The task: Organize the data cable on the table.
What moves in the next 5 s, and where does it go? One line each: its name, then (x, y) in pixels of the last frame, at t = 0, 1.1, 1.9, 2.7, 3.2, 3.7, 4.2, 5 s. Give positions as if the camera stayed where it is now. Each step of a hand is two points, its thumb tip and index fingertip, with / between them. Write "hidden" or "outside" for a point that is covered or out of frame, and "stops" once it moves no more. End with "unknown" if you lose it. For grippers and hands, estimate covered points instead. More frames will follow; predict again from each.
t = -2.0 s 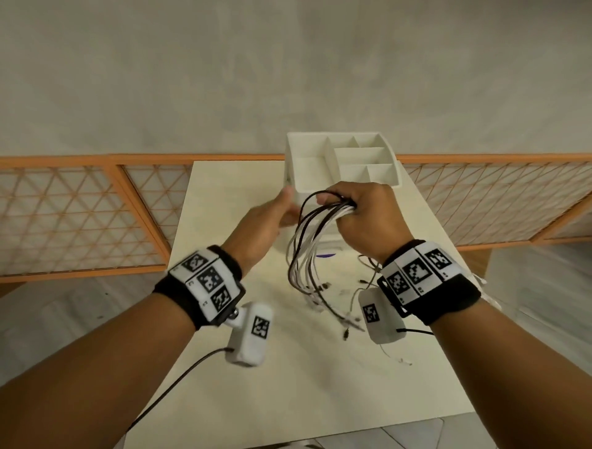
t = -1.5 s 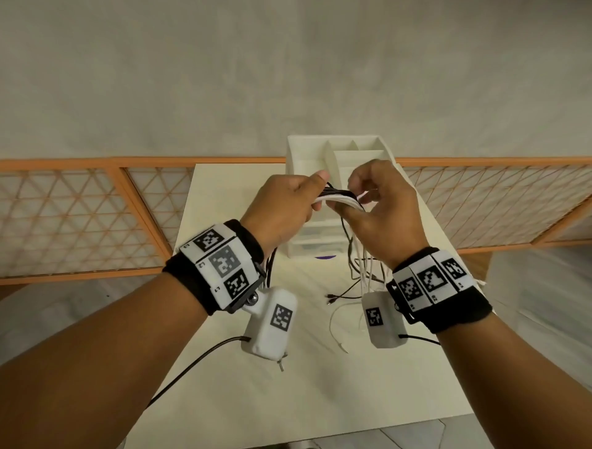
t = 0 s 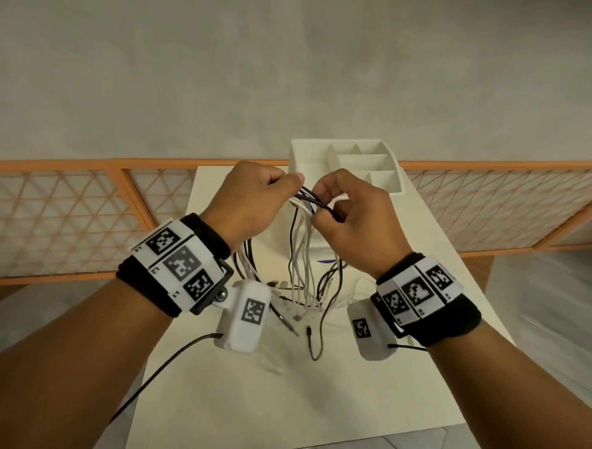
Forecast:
bundle of black and white data cables: (305, 199) (292, 191) (290, 174) (279, 201) (280, 208) (281, 228) (265, 197) (277, 186)
left hand: (301, 172)/(273, 199) (279, 154)/(259, 187) (275, 131)/(286, 145) (269, 156)/(271, 188) (278, 169)/(270, 194) (276, 192)/(268, 226) (250, 143)/(237, 174) (272, 150)/(266, 158)
right hand: (317, 212)/(315, 202) (375, 276)/(372, 242) (380, 277)/(376, 284) (375, 260)/(391, 231) (291, 276)/(302, 279) (382, 198)/(376, 209) (375, 321)/(383, 323) (315, 265)/(326, 284)

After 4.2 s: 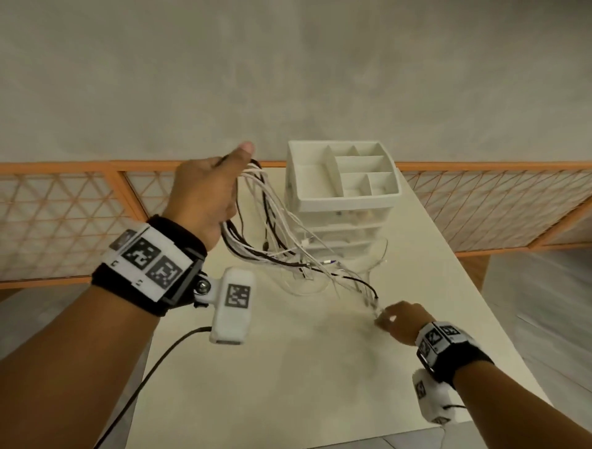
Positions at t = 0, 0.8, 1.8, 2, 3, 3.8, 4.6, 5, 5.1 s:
bundle of black and white data cables: (264, 199) (275, 188) (280, 192) (296, 211) (312, 164) (298, 167) (359, 223) (384, 236) (382, 230)
left hand: (249, 146)/(236, 177) (271, 152)/(265, 161) (274, 138)/(278, 152) (305, 158)/(299, 179) (269, 120)/(280, 135) (249, 114)/(270, 124) (348, 188)/(332, 209) (311, 252)/(303, 287) (293, 252)/(291, 288)
right hand: (373, 322)/(382, 324) (314, 267)/(325, 286) (392, 258)/(390, 254) (352, 219)/(356, 172) (332, 260)/(340, 258) (394, 290)/(403, 298) (352, 239)/(366, 254) (427, 213)/(422, 223) (439, 207)/(431, 205)

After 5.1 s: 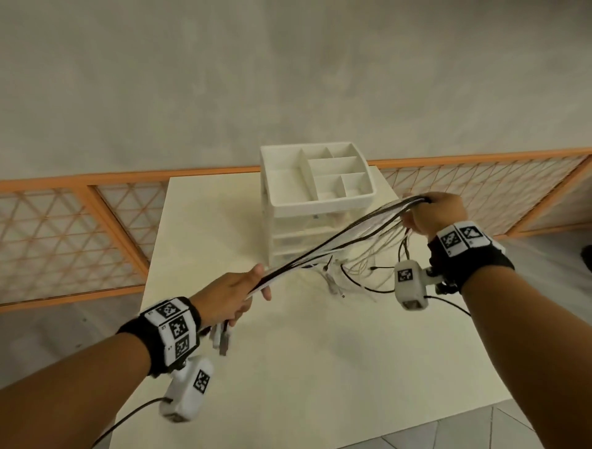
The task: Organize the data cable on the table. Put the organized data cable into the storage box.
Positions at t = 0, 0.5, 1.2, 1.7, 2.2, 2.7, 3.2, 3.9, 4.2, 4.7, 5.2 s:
bundle of black and white data cables: (356, 232) (379, 154) (350, 333) (380, 309) (376, 306) (369, 319) (366, 313) stops
left hand: (266, 261)/(268, 298) (267, 200)/(275, 218) (282, 292)/(282, 305) (299, 320)/(306, 318) (285, 353)/(289, 354) (289, 352)/(295, 342) (248, 286)/(286, 312) (291, 289)/(288, 316) (283, 281)/(296, 318) (282, 281)/(295, 321) (276, 277)/(297, 322)
right hand: (411, 205)/(403, 203) (429, 100)/(437, 92) (343, 324)/(345, 283) (311, 348)/(307, 318) (303, 356)/(304, 312) (291, 351)/(280, 335) (294, 329)/(283, 315) (289, 327)/(275, 307) (296, 324)/(287, 304) (295, 329)/(289, 312) (289, 321)/(280, 306)

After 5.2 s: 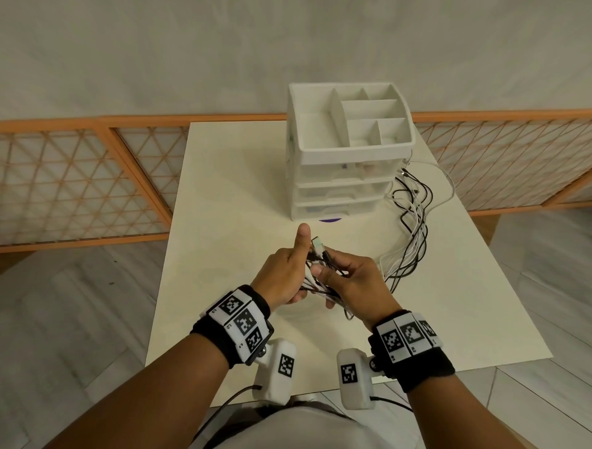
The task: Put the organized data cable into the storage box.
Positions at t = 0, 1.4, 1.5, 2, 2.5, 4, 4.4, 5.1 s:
bundle of black and white data cables: (398, 265) (394, 265) (393, 267) (389, 269) (399, 249) (317, 223) (323, 228) (299, 227)
left hand: (304, 222)/(320, 270) (294, 228)/(316, 244) (299, 230)/(321, 244) (299, 234)/(299, 247) (353, 239)/(336, 260) (359, 195)/(347, 223) (338, 240)/(332, 242) (329, 194)/(316, 223)
right hand: (314, 267)/(306, 253) (315, 258)/(309, 258) (314, 257)/(310, 259) (314, 286)/(328, 294) (321, 264)/(328, 272) (322, 238)/(307, 237) (336, 213)/(313, 177) (319, 273)/(344, 279)

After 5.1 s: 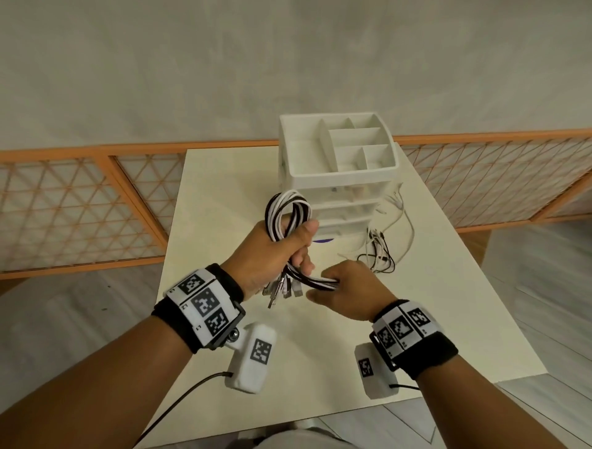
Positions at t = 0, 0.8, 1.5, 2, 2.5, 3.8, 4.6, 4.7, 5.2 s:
bundle of black and white data cables: (290, 250) (291, 239) (276, 239) (262, 207) (268, 199) (266, 197) (314, 251) (309, 244) (282, 239)
left hand: (316, 218)/(305, 246) (288, 249)/(291, 259) (298, 221)/(300, 235) (276, 192)/(281, 186) (293, 188)/(300, 182) (280, 187)/(295, 182) (326, 265)/(320, 264) (314, 255)/(317, 252) (324, 211)/(309, 223)
right hand: (311, 294)/(335, 299) (325, 251)/(343, 262) (292, 276)/(287, 239) (340, 289)/(327, 260) (288, 257)/(301, 244) (271, 263)/(279, 263) (337, 249)/(341, 253) (328, 241)/(335, 246) (300, 242)/(288, 237)

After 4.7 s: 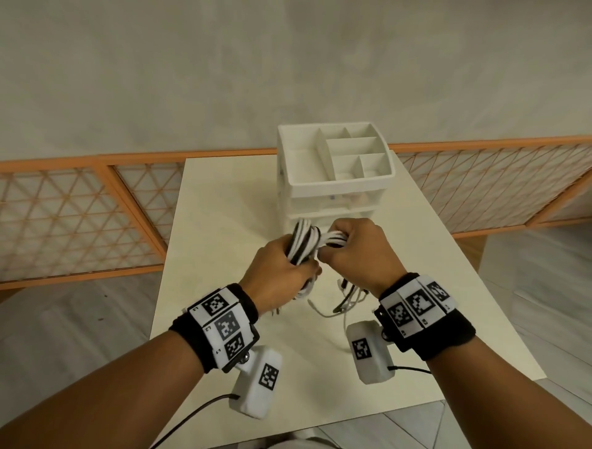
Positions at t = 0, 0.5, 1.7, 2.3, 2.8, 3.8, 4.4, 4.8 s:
bundle of black and white data cables: (308, 252) (282, 248) (275, 228) (311, 261) (290, 249) (299, 249) stops
left hand: (313, 263)/(316, 260) (323, 220)/(308, 232) (294, 222)/(300, 228) (327, 283)/(321, 263) (299, 256)/(300, 241) (318, 260)/(319, 236) (319, 263)/(316, 233) (317, 260)/(321, 243)
right hand: (327, 250)/(333, 254) (300, 251)/(288, 246) (305, 280)/(315, 287) (318, 264)/(319, 254) (330, 239)/(320, 267) (322, 227)/(316, 234) (322, 236)/(318, 231) (314, 248)/(321, 252)

